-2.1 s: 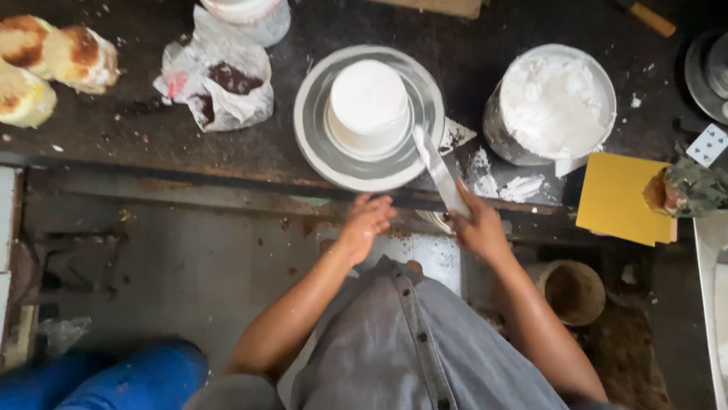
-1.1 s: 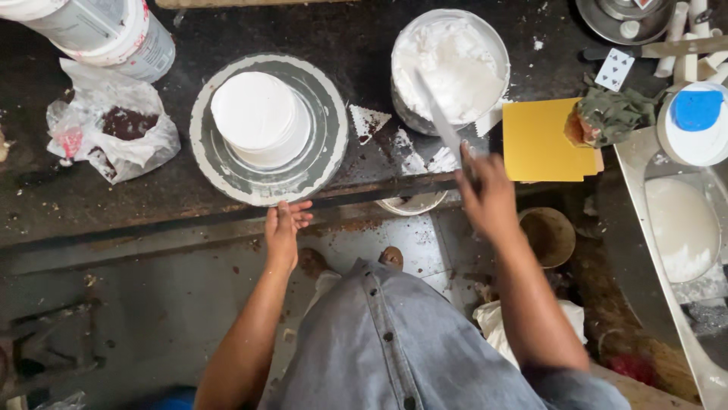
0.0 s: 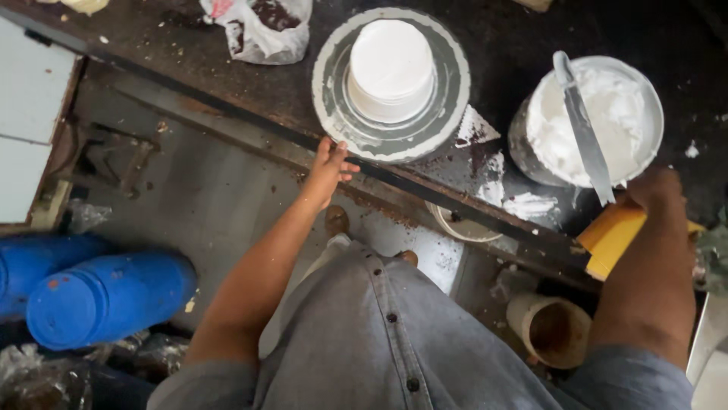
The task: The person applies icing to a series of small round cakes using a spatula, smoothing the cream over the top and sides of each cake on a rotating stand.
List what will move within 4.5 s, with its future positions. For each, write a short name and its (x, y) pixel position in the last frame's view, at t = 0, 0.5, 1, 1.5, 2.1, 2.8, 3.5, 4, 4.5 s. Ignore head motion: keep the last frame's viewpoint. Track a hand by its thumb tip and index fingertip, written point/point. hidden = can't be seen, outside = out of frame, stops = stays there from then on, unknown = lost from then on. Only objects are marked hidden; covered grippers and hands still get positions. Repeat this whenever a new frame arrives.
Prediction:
triangular serrated icing scraper: hidden (716, 189) (455, 112) (417, 113) (406, 121) (421, 122) (426, 121) (422, 122) (408, 138)
round metal cake turntable: (391, 85) (380, 88) (398, 91) (405, 96) (399, 97) (409, 99) (412, 99) (410, 98) (406, 93)
small round white iced cake: (391, 68) (383, 70) (402, 81) (409, 82) (402, 81) (415, 85) (416, 84) (414, 84) (407, 79)
stack of yellow square cards: (623, 239) (614, 225) stops
left hand: (342, 143)/(341, 138) (303, 97)/(311, 94) (350, 9)/(349, 31) (323, 125)/(324, 128) (356, 164)/(364, 155) (317, 107)/(331, 116) (378, 200)/(384, 200) (329, 125)/(345, 133) (339, 137)/(343, 130)
right hand: (621, 187)/(653, 157) (691, 212)/(716, 222) (457, 143)/(459, 136) (409, 146)/(414, 133) (398, 154)/(403, 136) (410, 155)/(415, 140) (415, 154)/(420, 137) (414, 159)/(418, 139) (418, 168)/(414, 156)

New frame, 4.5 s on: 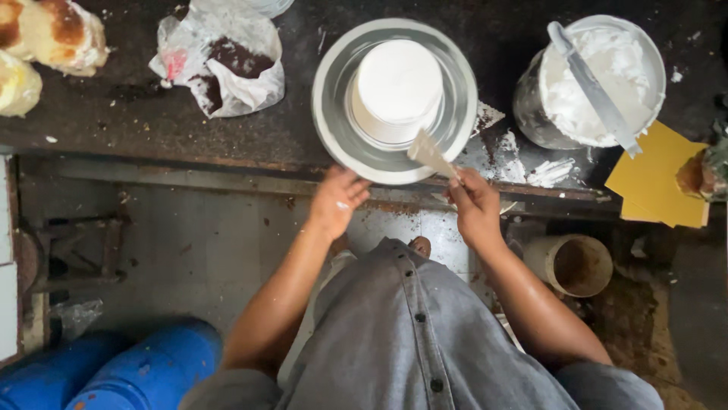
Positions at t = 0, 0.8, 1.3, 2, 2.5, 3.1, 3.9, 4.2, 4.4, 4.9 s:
triangular serrated icing scraper: (430, 155) (486, 109) (436, 119) (431, 126) (432, 131) (418, 133) (421, 140) (420, 146) (406, 159) (561, 116)
small round white iced cake: (397, 89) (393, 80) (393, 79) (393, 83) (398, 82) (388, 78) (392, 82) (390, 87) (392, 83) (385, 80)
left hand: (353, 172)/(350, 162) (319, 43)/(326, 55) (341, 157)/(340, 156) (399, 203)/(405, 211) (322, 146)/(331, 144) (395, 194)/(398, 198) (361, 164)/(369, 163) (391, 217)/(401, 202) (374, 200)/(377, 180) (301, 131)/(321, 125)
right hand: (452, 181)/(443, 170) (494, 150)/(494, 131) (437, 157)/(437, 140) (427, 162)/(429, 143) (431, 169)/(431, 149) (416, 169)/(420, 148) (419, 181)/(422, 157) (416, 184)/(421, 161) (417, 191)/(413, 174) (559, 161)/(559, 139)

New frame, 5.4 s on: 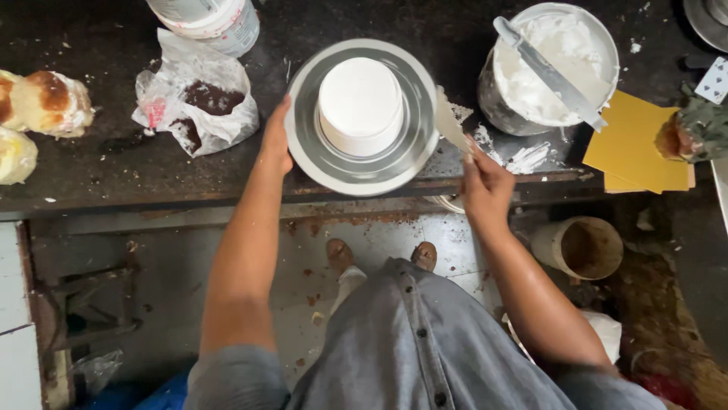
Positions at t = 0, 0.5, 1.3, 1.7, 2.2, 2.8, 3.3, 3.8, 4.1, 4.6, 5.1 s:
long metal icing spatula: (549, 74) (549, 74) (549, 74) (549, 74) (549, 74) (549, 74) (549, 74) (537, 83) (547, 43) (631, 116) (492, 112)
triangular serrated icing scraper: (449, 122) (403, 137) (402, 139) (406, 150) (437, 179) (459, 163) (409, 47) stops
round metal cake turntable: (362, 117) (357, 115) (356, 115) (359, 122) (356, 112) (349, 111) (345, 118) (343, 135) (367, 159) stops
small round white iced cake: (361, 104) (355, 102) (357, 102) (360, 109) (355, 100) (347, 98) (344, 105) (340, 121) (362, 146) stops
left hand: (287, 98)/(305, 98) (333, 188)/(338, 178) (322, 187)/(335, 183) (379, 227)/(386, 217) (358, 220)/(361, 197) (301, 187)/(322, 184) (284, 181)/(317, 185) (291, 211)/(307, 205) (461, 226)/(449, 201) (544, 218)/(534, 218) (463, 201)/(455, 200)
right hand: (466, 161)/(465, 142) (411, 170)/(409, 152) (411, 179)/(409, 161) (412, 183)/(411, 166) (467, 205)/(460, 195) (475, 188)/(473, 180) (489, 125)/(494, 115) (552, 110)/(564, 90) (564, 100)/(564, 98) (634, 112)/(643, 109) (553, 144)/(546, 97)

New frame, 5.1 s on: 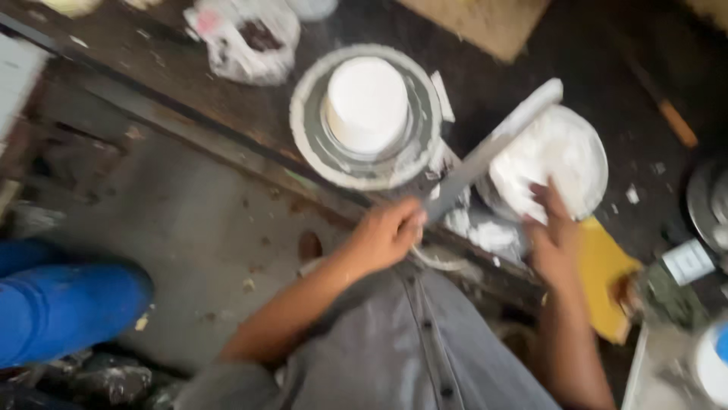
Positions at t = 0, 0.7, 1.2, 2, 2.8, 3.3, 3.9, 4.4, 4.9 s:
long metal icing spatula: (483, 156) (436, 120) (398, 116) (448, 176) (452, 118) (397, 132) (548, 225) (493, 137) (449, 127)
round metal cake turntable: (366, 117) (366, 117) (366, 117) (366, 117) (387, 113) (396, 119) (396, 119) (396, 119) (385, 118)
small round white iced cake: (367, 102) (367, 102) (367, 102) (367, 102) (395, 100) (403, 104) (403, 104) (403, 104) (392, 108)
left hand: (424, 221)/(418, 217) (311, 146)/(304, 134) (349, 189)/(353, 173) (389, 211)/(388, 219) (327, 177)/(335, 173) (344, 188)/(348, 179) (439, 234)/(434, 237) (414, 234)/(413, 232) (330, 163)/(330, 152)
right hand: (524, 223)/(538, 181) (432, 180)/(448, 153) (403, 165)/(404, 147) (550, 223)/(553, 201) (452, 163)/(464, 152) (412, 174)/(416, 159) (620, 234)/(633, 224) (455, 191)/(484, 166) (451, 164)/(461, 161)

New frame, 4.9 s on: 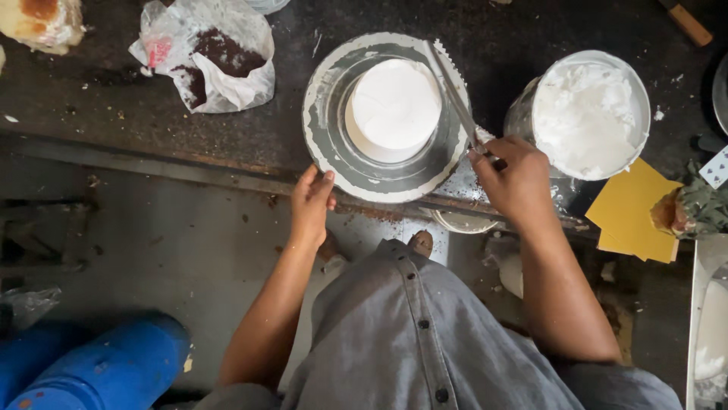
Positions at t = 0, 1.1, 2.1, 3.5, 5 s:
long metal icing spatula: (466, 117) (485, 149) (465, 130) (492, 112) hidden
round metal cake turntable: (386, 117) (381, 115) (391, 117) (398, 125) (398, 125)
left hand: (332, 174)/(327, 159) (427, 213)/(424, 216) (362, 188)/(359, 187) (430, 211)/(425, 201) (485, 262)/(471, 261)
right hand: (473, 154)/(481, 147) (598, 176)/(602, 151) (469, 163)/(479, 151) (476, 175)/(493, 141) (600, 197)/(609, 174)

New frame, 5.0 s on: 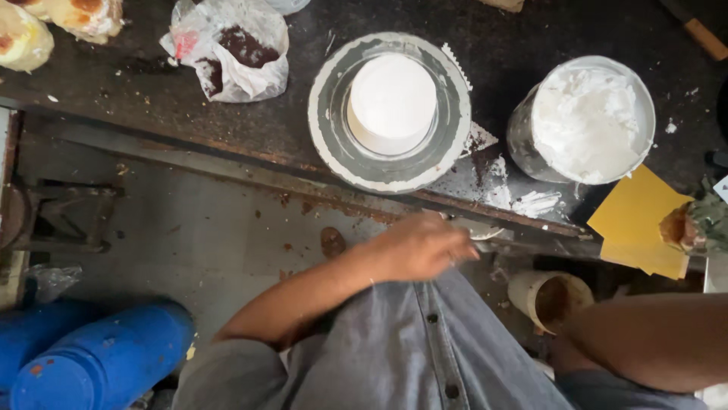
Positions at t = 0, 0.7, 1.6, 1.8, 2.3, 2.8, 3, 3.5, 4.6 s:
long metal icing spatula: hidden (483, 117) (405, 154) (533, 144) (483, 110) (470, 106) (462, 110) (402, 143) (497, 148)
left hand: (472, 249)/(460, 250) (341, 157)/(338, 152) (397, 219)/(406, 218) (443, 227)/(429, 241) (437, 198)/(433, 202) (349, 181)/(346, 177) (344, 177)/(342, 188) (362, 200)/(362, 204) (455, 222)/(447, 229)
right hand: (588, 189)/(597, 167) (484, 173)/(492, 154) (409, 189)/(403, 185) (484, 186)/(473, 182) (481, 177)/(484, 150) (474, 155)/(484, 141) (468, 153)/(477, 142) (425, 188)/(427, 172) (599, 166)/(635, 169)

